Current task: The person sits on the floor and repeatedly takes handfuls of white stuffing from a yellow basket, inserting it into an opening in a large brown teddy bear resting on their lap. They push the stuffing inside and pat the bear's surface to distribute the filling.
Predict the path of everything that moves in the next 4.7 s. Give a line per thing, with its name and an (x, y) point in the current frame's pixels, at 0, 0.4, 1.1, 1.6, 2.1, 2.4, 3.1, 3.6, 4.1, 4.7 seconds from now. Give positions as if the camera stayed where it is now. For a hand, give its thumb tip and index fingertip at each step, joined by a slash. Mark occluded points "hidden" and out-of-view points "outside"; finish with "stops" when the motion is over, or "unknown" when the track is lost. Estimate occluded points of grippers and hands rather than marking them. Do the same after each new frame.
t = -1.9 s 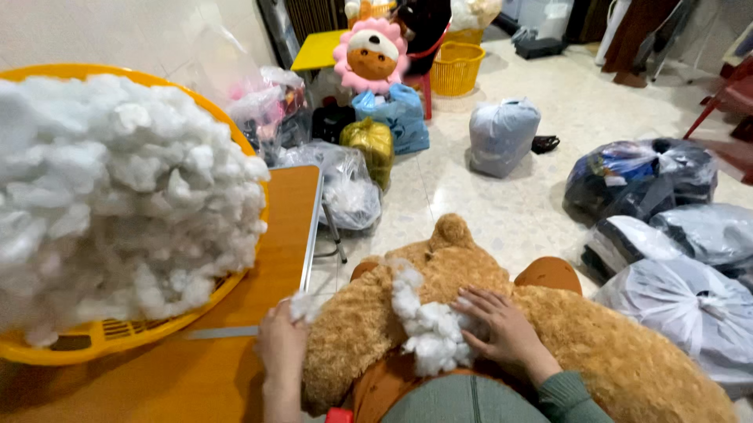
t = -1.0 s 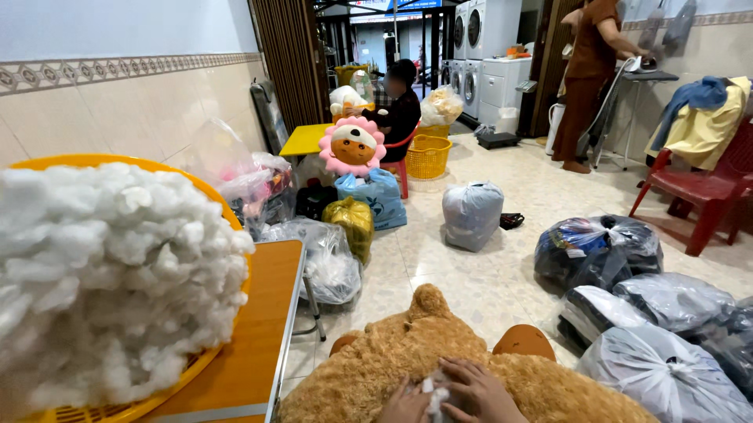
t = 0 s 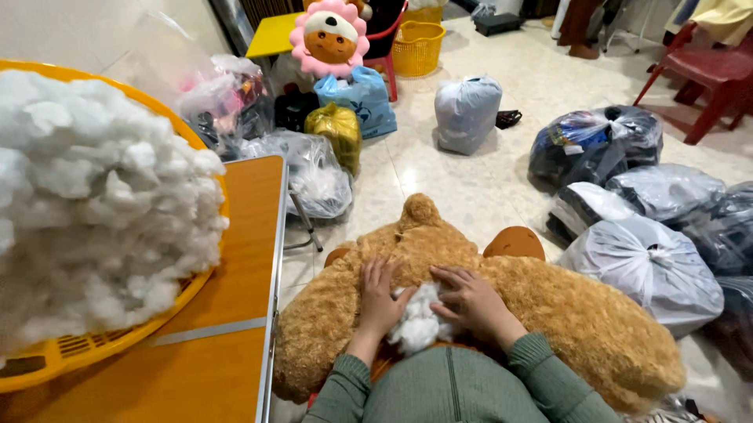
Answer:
clump of white stuffing: (421, 321) (424, 325) (420, 320) (421, 320) (420, 320) (421, 320) (424, 320) (419, 314) (426, 316) (424, 300)
left hand: (417, 286)/(402, 256) (414, 299)/(387, 255) (389, 289)/(385, 245) (405, 296)/(390, 250) (384, 262)/(387, 256) (378, 281)/(377, 260) (393, 285)/(400, 251) (390, 272)/(398, 243) (398, 323)/(406, 260) (391, 256)/(392, 247)
right hand: (435, 307)/(443, 303) (428, 308)/(435, 272) (429, 298)/(432, 254) stops

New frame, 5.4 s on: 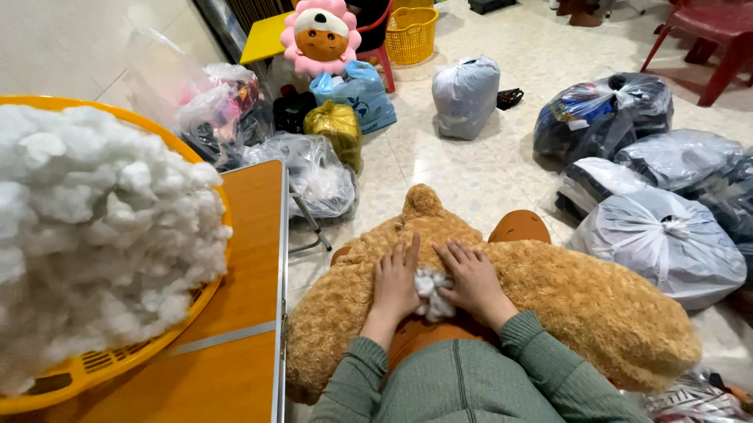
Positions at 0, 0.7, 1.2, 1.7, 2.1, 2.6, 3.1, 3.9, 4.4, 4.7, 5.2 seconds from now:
left hand: (418, 289)/(414, 233) (422, 291)/(416, 235) (396, 270)/(401, 241) (398, 268)/(402, 231) (418, 279)/(420, 232) (411, 248)/(414, 237) (442, 303)/(428, 239) (419, 269)/(421, 242) (407, 281)/(406, 237) (400, 255)/(401, 242) (409, 292)/(396, 241)
right hand: (434, 287)/(436, 243) (449, 272)/(449, 254) (442, 277)/(442, 250) (434, 281)/(446, 240) (441, 279)/(449, 243) (447, 272)/(454, 253) (464, 256)/(462, 250) (471, 271)/(463, 231) (465, 280)/(459, 236) (450, 286)/(442, 238) (447, 282)/(450, 230)

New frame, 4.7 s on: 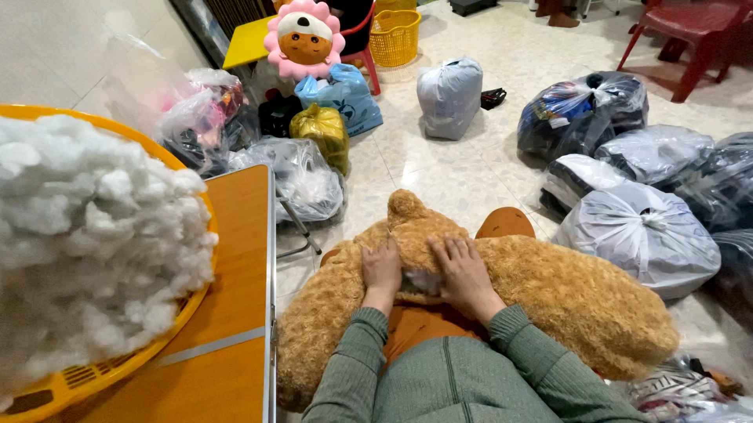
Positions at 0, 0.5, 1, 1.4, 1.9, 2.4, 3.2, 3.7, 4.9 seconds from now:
large brown teddy bear: (426, 254) (429, 252) (426, 251) (423, 252) (427, 250) (427, 252) (427, 251) (426, 252) (414, 242)
left hand: (390, 254)/(390, 241) (399, 290)/(385, 240) (376, 256)/(374, 250) (394, 282)/(375, 237) (379, 246)/(380, 239) (417, 275)/(397, 228) (400, 273)/(406, 219) (398, 245)/(408, 216) (297, 268)/(262, 255)

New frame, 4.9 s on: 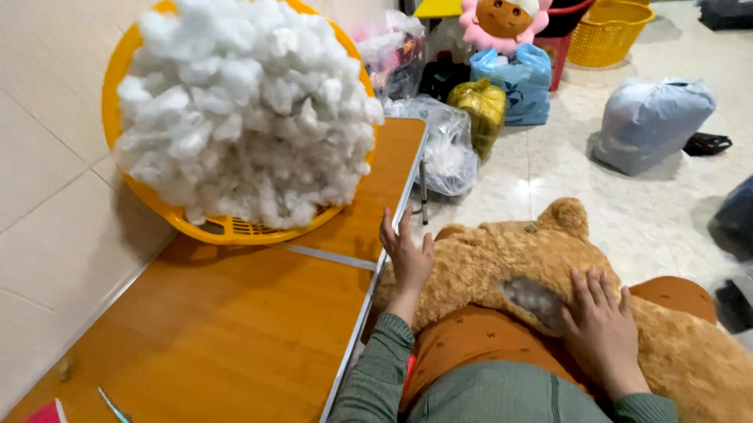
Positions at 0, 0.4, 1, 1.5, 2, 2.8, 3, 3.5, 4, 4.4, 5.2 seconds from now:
large brown teddy bear: (559, 268) (547, 266) (555, 273) (552, 269) (553, 271) (556, 274) (560, 275) (567, 279) (555, 278) (560, 279) (568, 286)
clump of white stuffing: hidden hidden (316, 177) (315, 251) (323, 257) (321, 252) (361, 247) (540, 320) (511, 320) (515, 320) (535, 334)
left hand: (429, 235)/(408, 208) (363, 165)/(332, 120) (322, 172)/(322, 172) (346, 295)/(333, 249) (336, 279)/(285, 226) (300, 266)/(287, 249) (345, 253)/(332, 234) (513, 329)/(525, 303) (442, 275)/(439, 252) (351, 264)/(349, 247) (499, 319)/(527, 305)
right hand: (563, 307)/(577, 269) (555, 307)/(568, 266) (560, 310)/(575, 268) (560, 310)/(574, 269) (558, 311)/(573, 271) (561, 312)/(575, 271) (564, 312)/(577, 272) (552, 341)/(560, 289) (543, 345)/(536, 304) (546, 346)/(540, 301) (547, 336)/(548, 317)

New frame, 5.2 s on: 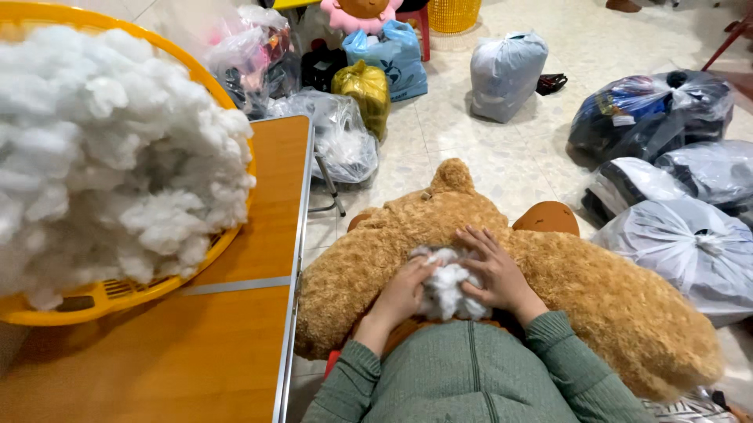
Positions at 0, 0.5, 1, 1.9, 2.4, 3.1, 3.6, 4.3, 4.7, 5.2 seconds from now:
left hand: (418, 283)/(437, 262) (404, 242)/(411, 202) (406, 243)/(415, 210) (409, 248)/(401, 212) (415, 259)/(405, 224) (410, 250)/(398, 218) (439, 266)/(437, 207) (428, 248)/(432, 218) (459, 259)/(436, 212) (427, 239)/(427, 230)
right hand: (458, 284)/(455, 267) (461, 285)/(461, 274) (460, 285)/(455, 267) (458, 285)/(453, 263) (458, 286)/(452, 259) (456, 281)/(449, 263) (462, 275)/(461, 263) (471, 254)/(472, 219) (476, 253)/(473, 221) (475, 266)/(467, 233)

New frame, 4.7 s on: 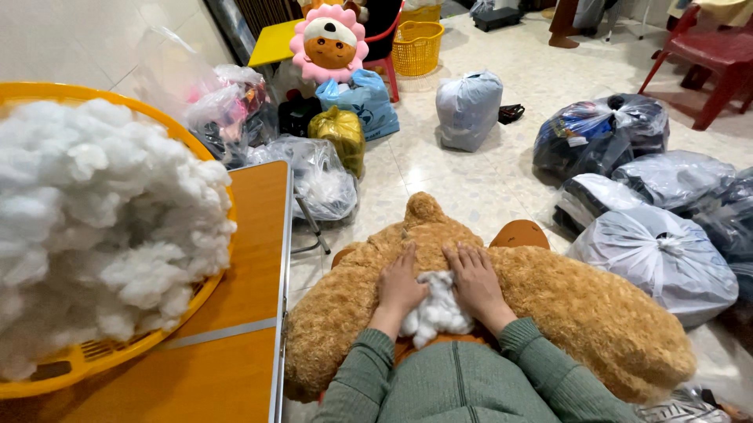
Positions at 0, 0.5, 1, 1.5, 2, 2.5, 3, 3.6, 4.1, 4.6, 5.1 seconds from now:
left hand: (438, 282)/(413, 238) (408, 265)/(407, 256) (441, 292)/(416, 238) (412, 257)/(408, 253) (439, 295)/(412, 245) (408, 262)/(409, 257) (444, 290)/(429, 246) (417, 256)/(421, 250) (444, 280)/(429, 245) (419, 253)/(420, 246) (450, 293)/(430, 241)
right hand: (454, 274)/(448, 243) (455, 287)/(444, 256) (461, 272)/(452, 242) (439, 300)/(437, 251) (471, 269)/(450, 243) (439, 283)/(448, 253) (456, 260)/(454, 257) (448, 305)/(432, 245) (464, 268)/(457, 246) (453, 288)/(439, 245) (467, 264)/(455, 243)

